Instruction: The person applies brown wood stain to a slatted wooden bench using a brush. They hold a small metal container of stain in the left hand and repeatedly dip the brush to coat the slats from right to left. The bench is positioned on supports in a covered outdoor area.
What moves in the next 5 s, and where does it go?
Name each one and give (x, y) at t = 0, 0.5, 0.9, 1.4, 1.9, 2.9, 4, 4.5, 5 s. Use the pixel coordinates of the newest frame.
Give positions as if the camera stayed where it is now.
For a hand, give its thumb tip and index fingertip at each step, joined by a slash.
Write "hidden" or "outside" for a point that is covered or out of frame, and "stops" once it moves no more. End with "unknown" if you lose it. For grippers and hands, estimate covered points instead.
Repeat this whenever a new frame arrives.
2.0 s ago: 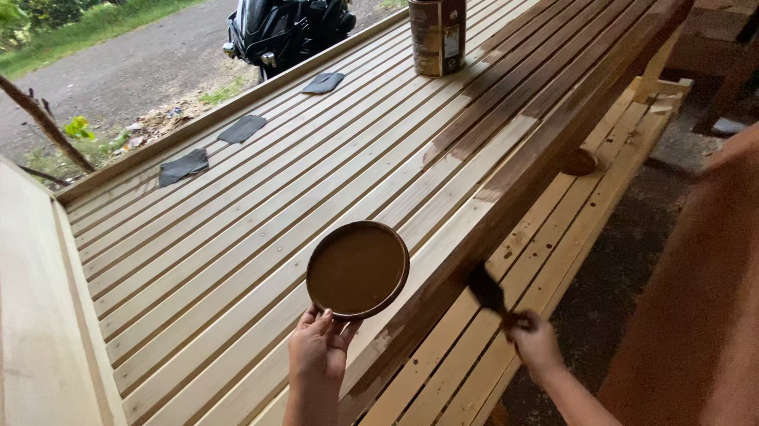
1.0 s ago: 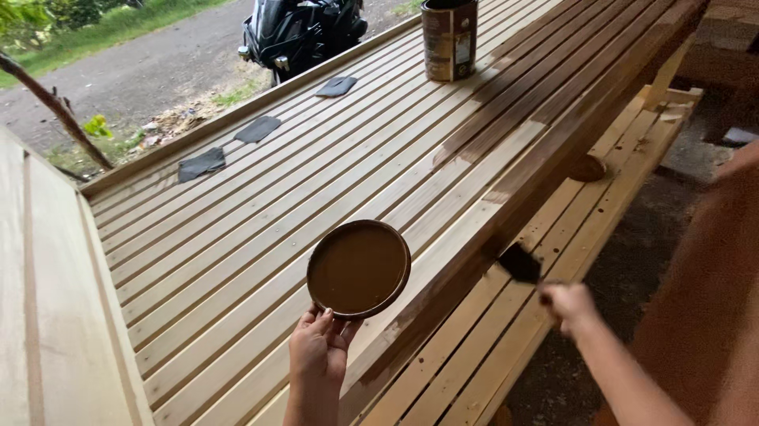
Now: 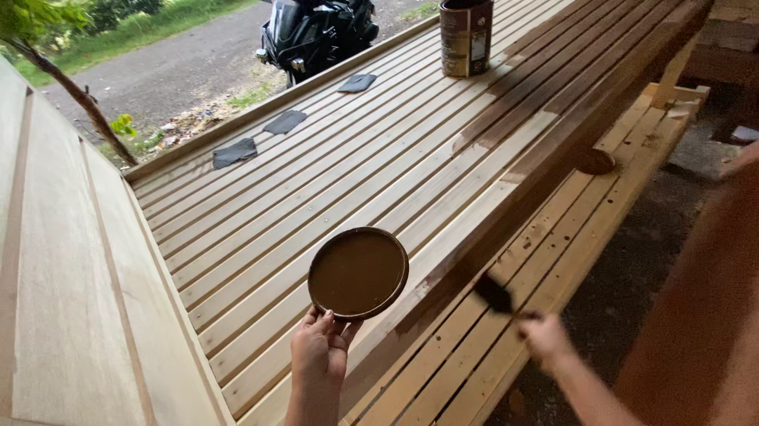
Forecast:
round shallow stain container: (358, 273) (361, 266) (365, 265) (365, 261) (379, 238) (395, 227) (390, 250) (392, 272) (388, 282)
paintbrush with yellow handle: (504, 304) (479, 304) (447, 323) (539, 217) (500, 247) (551, 209) (414, 215) (430, 282) (487, 274)
left hand: (327, 311)/(329, 292) (331, 307)/(330, 290) (335, 302)/(336, 287) (340, 296)/(340, 282) (353, 274)/(353, 260) (370, 260)/(370, 247) (364, 274)/(364, 258) (360, 300)/(362, 281) (359, 311)/(363, 293)
right hand: (508, 321)/(506, 319) (479, 327)/(485, 327) (465, 333)/(463, 337) (540, 213)/(549, 212) (503, 249)/(511, 257) (551, 208)/(561, 213) (448, 212)/(423, 205) (468, 278)/(444, 274) (519, 290)/(507, 286)

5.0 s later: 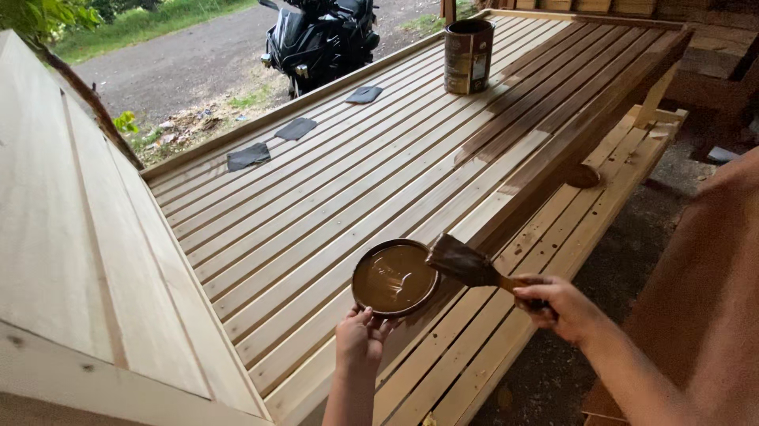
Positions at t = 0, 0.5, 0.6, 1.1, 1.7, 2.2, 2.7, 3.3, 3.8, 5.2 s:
round shallow stain container: (395, 278) (361, 298) (358, 300) (359, 309) (354, 303) (350, 301) (362, 294) (360, 285) (369, 283) (377, 277)
paintbrush with yellow handle: (486, 273) (514, 301) (504, 299) (411, 412) (463, 334) (502, 320) (433, 378) (534, 270) (444, 380) (436, 374)
left hand: (368, 304)/(371, 288) (334, 330)/(334, 318) (330, 335)/(332, 324) (327, 344)/(331, 328) (322, 340)/(324, 324) (319, 339)/(319, 322) (331, 330)/(333, 315) (332, 319)/(333, 304) (339, 320)/(339, 305) (347, 311)/(348, 295)
right hand: (515, 287)/(504, 284) (515, 314)/(515, 306) (503, 312)/(506, 302) outside/(416, 416) (466, 351)/(460, 340) (502, 326)/(500, 323) (440, 393)/(439, 387) (535, 277)/(535, 267) (452, 392)/(448, 384) (462, 404)/(454, 395)

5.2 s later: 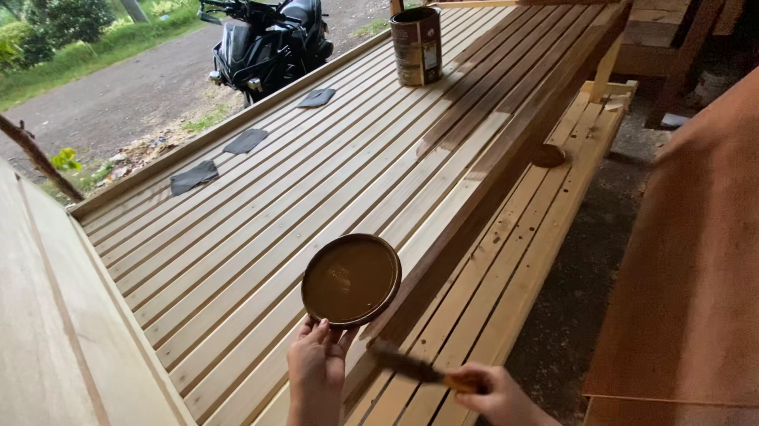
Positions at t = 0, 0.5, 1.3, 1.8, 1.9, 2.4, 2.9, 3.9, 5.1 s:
round shallow stain container: (351, 280) (345, 259) (342, 274) (336, 311) (337, 313) (327, 319) (334, 319) (334, 326) (328, 324)
paintbrush with yellow handle: (425, 373) (502, 248) (481, 269) outside (385, 401) (442, 309) (460, 304) (476, 325) (413, 395)
left hand: (323, 321)/(323, 305) (320, 298)/(321, 285) (315, 315)/(315, 299) (312, 349)/(313, 334) (309, 349)/(310, 336) (298, 353)/(297, 334) (308, 339)/(303, 321) (307, 342)/(305, 321) (303, 346)/(300, 326)
right hand: (455, 399)/(446, 391) (517, 254)/(512, 250) (484, 290)/(485, 279) outside (403, 420)/(395, 408) (443, 324)/(446, 331) (486, 337)/(483, 312) (488, 339)/(488, 326) (426, 418)/(423, 403)

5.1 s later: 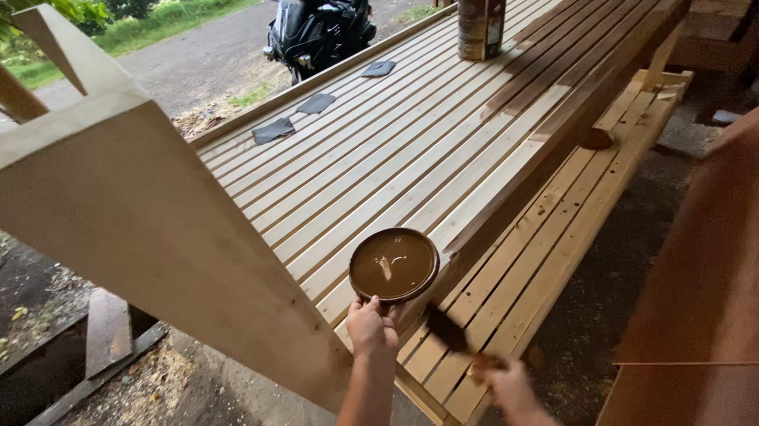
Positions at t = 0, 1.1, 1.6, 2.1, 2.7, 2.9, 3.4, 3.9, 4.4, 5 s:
round shallow stain container: (394, 265) (386, 263) (385, 261) (387, 261) (384, 258) (383, 259) (383, 255) (384, 254) (387, 252) (382, 245)
paintbrush with yellow handle: (459, 342) (481, 297) (436, 358) (456, 323) (506, 269) (474, 291) (471, 295) (485, 272) (438, 348) (551, 239)
right hand: (472, 361)/(468, 350) (485, 309)/(483, 303) (451, 370)/(444, 364) (464, 340)/(462, 330) (507, 279)/(508, 273) (480, 308)/(477, 309) (483, 306)/(479, 304) (488, 284)/(487, 290) (453, 365)/(443, 358) (544, 244)/(548, 246)

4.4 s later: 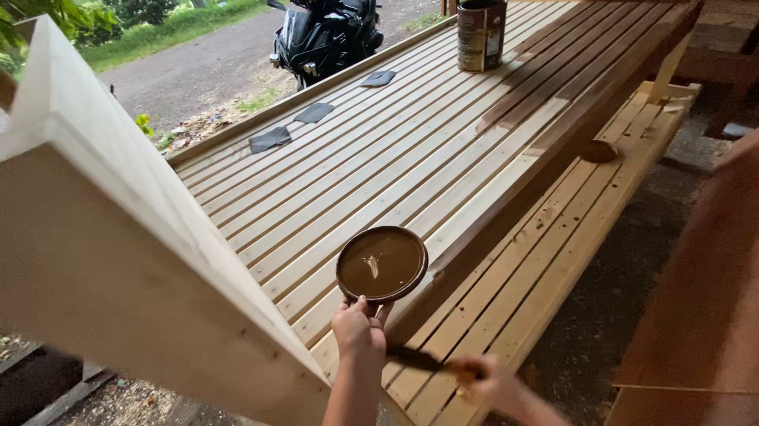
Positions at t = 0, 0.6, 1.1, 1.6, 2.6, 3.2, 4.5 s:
round shallow stain container: (382, 264) (377, 256) (379, 262) (385, 258) (381, 239) (375, 262) (372, 263)
paintbrush with yellow handle: (432, 363) (550, 254) (464, 332) (424, 381) (557, 230) (420, 375) (428, 379)
left hand: (359, 293)/(358, 277) (357, 288)/(354, 272) (356, 298)/(355, 283) (363, 292)/(361, 277) (362, 273)/(357, 259) (355, 297)/(351, 281) (350, 298)/(349, 283)
right hand: (446, 382)/(437, 373) (543, 259)/(548, 261) (459, 353)/(464, 340) (436, 394)/(427, 383) (550, 238)/(554, 240) (417, 400)/(423, 368) (442, 391)/(438, 381)

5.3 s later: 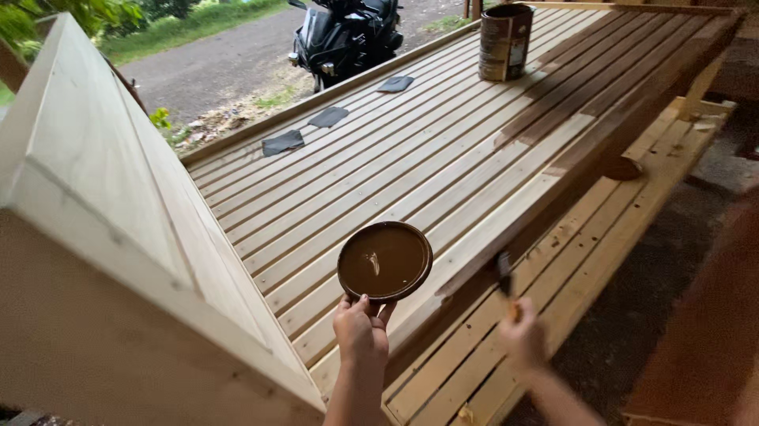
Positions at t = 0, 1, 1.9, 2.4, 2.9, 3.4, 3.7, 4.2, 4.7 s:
round shallow stain container: (384, 262) (402, 288) (370, 276) (372, 278) (376, 275) (375, 275) (381, 271) (377, 269) (387, 257)
paintbrush with yellow handle: (506, 285) (421, 275) (429, 344) (475, 321) (432, 340) (459, 298) (418, 352) (502, 261) (548, 232)
left hand: (363, 294)/(359, 277) (378, 296)/(376, 277) (349, 295)/(343, 275) (351, 293)/(343, 274) (353, 291)/(346, 273) (351, 289)/(347, 271) (357, 290)/(353, 272) (357, 294)/(352, 276) (367, 286)/(363, 272)
right hand: (505, 297)/(506, 298) (452, 282)/(433, 273) (454, 351)/(439, 337) (497, 330)/(481, 309) (446, 356)/(443, 335) (465, 310)/(467, 305) (435, 358)/(425, 343) (512, 265)/(511, 262) (567, 238)/(546, 222)

